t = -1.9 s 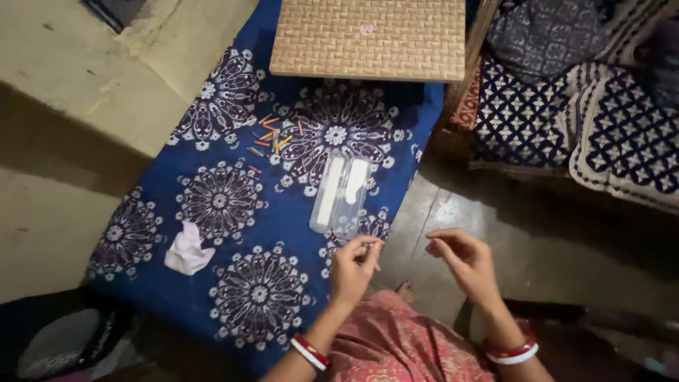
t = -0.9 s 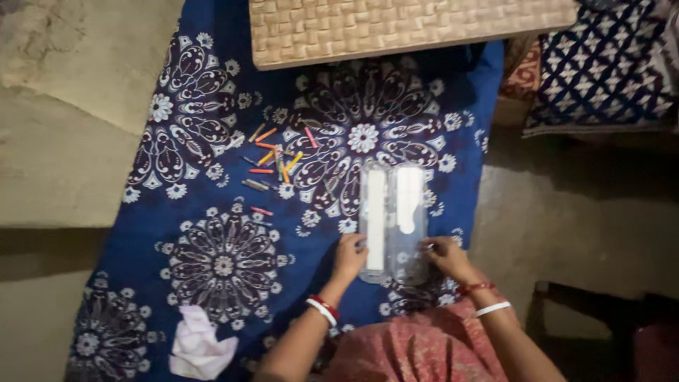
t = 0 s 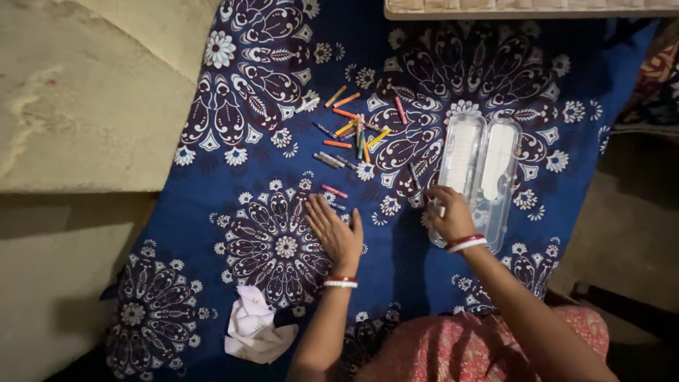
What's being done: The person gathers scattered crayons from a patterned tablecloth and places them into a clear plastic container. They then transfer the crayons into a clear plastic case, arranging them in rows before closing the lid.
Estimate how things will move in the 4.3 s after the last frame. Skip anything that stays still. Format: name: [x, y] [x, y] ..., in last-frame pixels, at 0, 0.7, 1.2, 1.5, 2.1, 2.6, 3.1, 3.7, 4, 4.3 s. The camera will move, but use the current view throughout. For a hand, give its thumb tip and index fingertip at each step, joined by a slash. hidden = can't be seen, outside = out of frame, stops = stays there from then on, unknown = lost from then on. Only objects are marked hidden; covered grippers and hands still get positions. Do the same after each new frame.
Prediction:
dark gray-green crayon: [414, 175] [443, 202] [442, 231] [437, 234] [429, 233] stops
blue crayon: [337, 206] [353, 210] [412, 225] [423, 233] [435, 228] [444, 224] [431, 229] hidden hidden hidden
left hand: [355, 208]/[315, 194] [367, 216]/[341, 194] [421, 235]/[407, 207] [433, 243]/[413, 213] [442, 250]/[421, 218] [431, 239]/[409, 211] [377, 214]/[365, 195] [387, 220]/[373, 191] [388, 215]/[373, 188] [394, 218]/[376, 193]
right hand: [430, 207]/[426, 191] [449, 214]/[445, 205] [453, 236]/[453, 226] [455, 236]/[454, 223] [461, 237]/[458, 224] [454, 233]/[452, 224] [441, 231]/[438, 227] [359, 190]/[354, 179] [337, 117]/[334, 102] [272, 123]/[272, 103]

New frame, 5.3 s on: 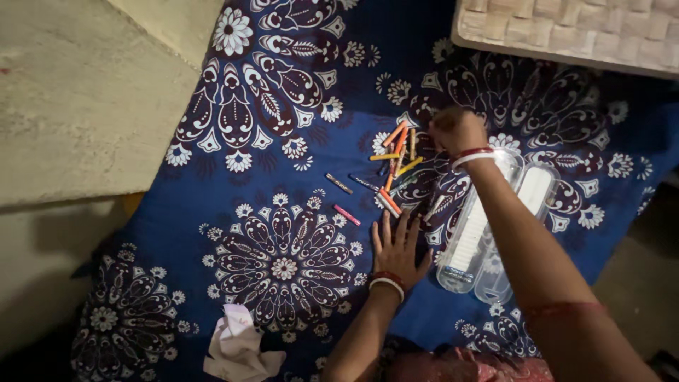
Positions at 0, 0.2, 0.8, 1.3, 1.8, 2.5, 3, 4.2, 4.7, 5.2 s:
salmon pink crayon: [440, 160] [441, 164] [461, 261] [462, 259] [469, 271] stops
coral orange crayon: [389, 201] [389, 201] [389, 201] [389, 201] [396, 202] [480, 265] stops
white crayon: [434, 208] [434, 208] [434, 208] [434, 208] [434, 208] [434, 208] [434, 208] [484, 259] [478, 261] [478, 261]
left hand: [430, 251]/[415, 216] [433, 256]/[417, 220] [463, 305]/[443, 249] [462, 298]/[453, 252] [453, 296]/[450, 255] [469, 299]/[452, 252] stops
right hand: [430, 128]/[435, 123] [448, 158]/[445, 154] [476, 267]/[470, 260] [472, 267]/[468, 260] [387, 199]/[398, 200] [476, 266]/[483, 262] [479, 265]/[477, 259] [486, 265]/[492, 261] [486, 252]/[482, 245] [438, 208]/[448, 208]

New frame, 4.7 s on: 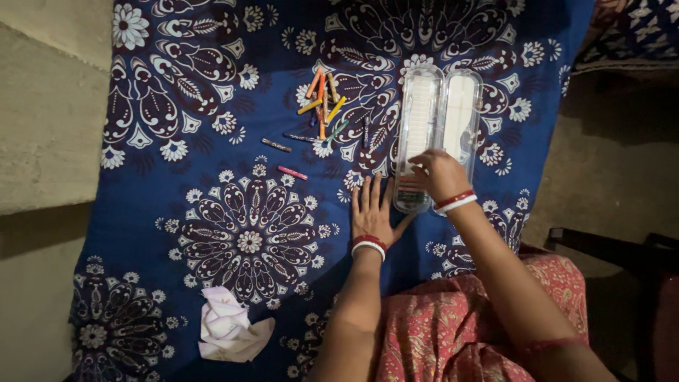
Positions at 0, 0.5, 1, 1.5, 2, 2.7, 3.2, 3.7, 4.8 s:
dark purple crayon: [366, 132] [369, 128] [359, 135] [411, 140] [413, 170] hidden hidden [414, 172] [414, 172]
right hand: [416, 167]/[412, 162] [366, 140]/[376, 138] [371, 151]/[377, 145] [411, 140]/[413, 135] [413, 169]/[409, 163] [395, 152]/[388, 144] [350, 147]/[346, 134] [431, 157]/[422, 145] [347, 118]/[339, 109]

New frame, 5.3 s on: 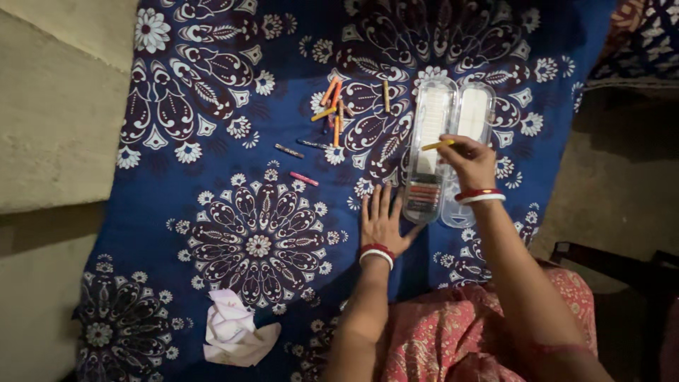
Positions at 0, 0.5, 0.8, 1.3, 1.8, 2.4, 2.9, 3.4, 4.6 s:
bright yellow crayon: [437, 144] [422, 172] [421, 172] [427, 172] stops
ochre crayon: [386, 95] [386, 95] [386, 95] [388, 88] [430, 134] [429, 166] stops
brown crayon: [347, 109] [347, 109] [347, 109] [347, 109] [347, 109] [347, 109] [348, 111] [399, 136] [430, 164]
tan crayon: [341, 110] [341, 110] [341, 110] [341, 110] [341, 110] [341, 110] [341, 110] [341, 110] [350, 121]
right hand: [441, 149]/[441, 139] [426, 177]/[417, 168] [428, 169]/[423, 166] [384, 106]/[396, 92] [437, 147]/[435, 138] [437, 161]/[430, 158] [348, 114]/[352, 111] [409, 144]/[412, 137] [362, 132]/[361, 124]

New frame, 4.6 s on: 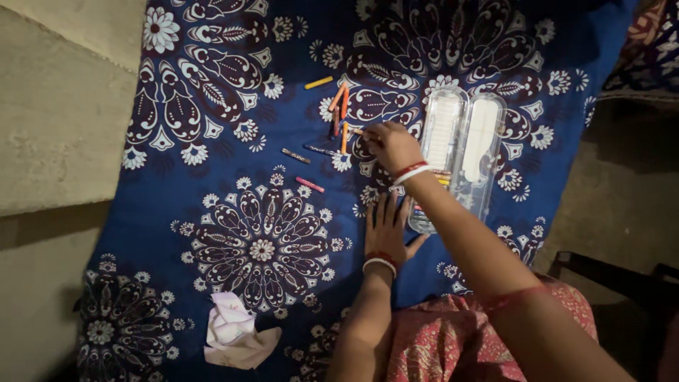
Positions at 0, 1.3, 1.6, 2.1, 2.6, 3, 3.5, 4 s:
tan crayon: [360, 132] [434, 166] stops
magenta pink crayon: [310, 185] [310, 185] [310, 185] [310, 185] [303, 185] [334, 193] [348, 186] [434, 162]
left hand: [427, 236]/[407, 195] [426, 236]/[405, 196] [426, 236]/[404, 197] [427, 236]/[405, 196] [419, 228]/[406, 196] [422, 247]/[403, 206] [432, 246]/[408, 204] [432, 220]/[414, 169]
right hand: [370, 140]/[369, 133] [442, 168]/[435, 152] [439, 169]/[433, 152] [459, 156]/[453, 141] [324, 208]/[306, 195] [373, 195]/[367, 182] [358, 195]/[350, 189] [445, 165]/[440, 159]

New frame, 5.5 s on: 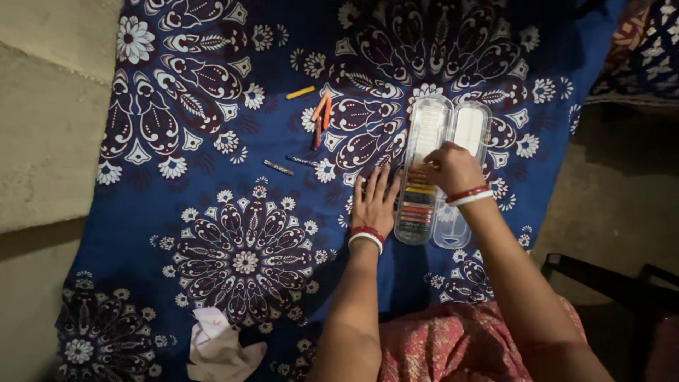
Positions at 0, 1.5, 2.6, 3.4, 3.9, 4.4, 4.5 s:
dark red crayon: [318, 133] [318, 133] [319, 133] [424, 152] [423, 156] hidden hidden
left hand: [391, 200]/[399, 171] [394, 199]/[393, 174] [395, 205]/[390, 182] [391, 199]/[394, 174] stops
right hand: [427, 168]/[429, 162] [356, 123]/[352, 118] [347, 140]/[329, 128] [423, 156]/[429, 152] [425, 152]/[426, 151] [405, 143]/[402, 138] [379, 142]/[375, 136]

